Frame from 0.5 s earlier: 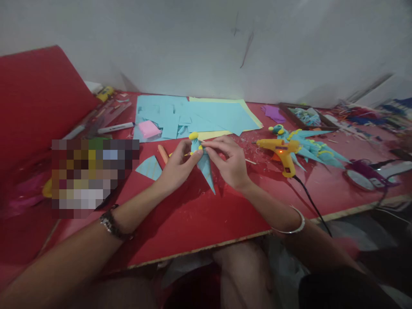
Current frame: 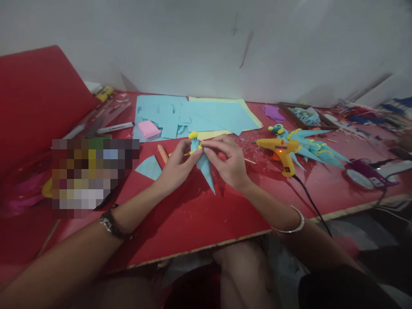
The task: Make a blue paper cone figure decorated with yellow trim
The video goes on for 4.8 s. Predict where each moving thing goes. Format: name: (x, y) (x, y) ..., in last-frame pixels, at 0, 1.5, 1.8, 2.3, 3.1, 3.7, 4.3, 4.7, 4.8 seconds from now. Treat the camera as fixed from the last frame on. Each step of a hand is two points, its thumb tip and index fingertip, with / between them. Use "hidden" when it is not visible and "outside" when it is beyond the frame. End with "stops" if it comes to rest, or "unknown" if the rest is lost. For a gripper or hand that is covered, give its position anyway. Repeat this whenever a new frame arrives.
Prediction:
blue paper cone figure with yellow trim: (203, 161) (202, 159) (202, 154) (204, 157) (202, 165) (197, 149) (203, 143) (208, 141) (209, 142)
left hand: (201, 150)/(200, 148) (198, 147)/(202, 145) (201, 147)/(202, 145) (202, 149)/(205, 146) (199, 149)/(200, 151) (201, 155)/(191, 144) (123, 159)/(125, 144) unknown
right hand: (206, 149)/(198, 145) (199, 155)/(197, 140) (201, 152)/(197, 144) (212, 143)/(203, 137) (201, 153)/(197, 145) (194, 158)/(196, 160) (200, 150)/(194, 148) (204, 148)/(200, 147) (205, 147)/(201, 148)

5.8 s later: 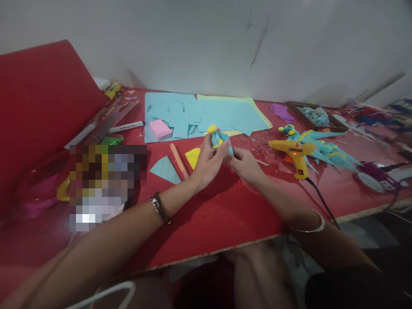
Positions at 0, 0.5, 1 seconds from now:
blue paper cone figure with yellow trim: (223, 144) (216, 148) (219, 153)
left hand: (229, 141)/(227, 135) (218, 137)/(216, 138) (221, 138)/(217, 140)
right hand: (221, 155)/(217, 155) (228, 147)/(221, 147) (230, 145)/(227, 143)

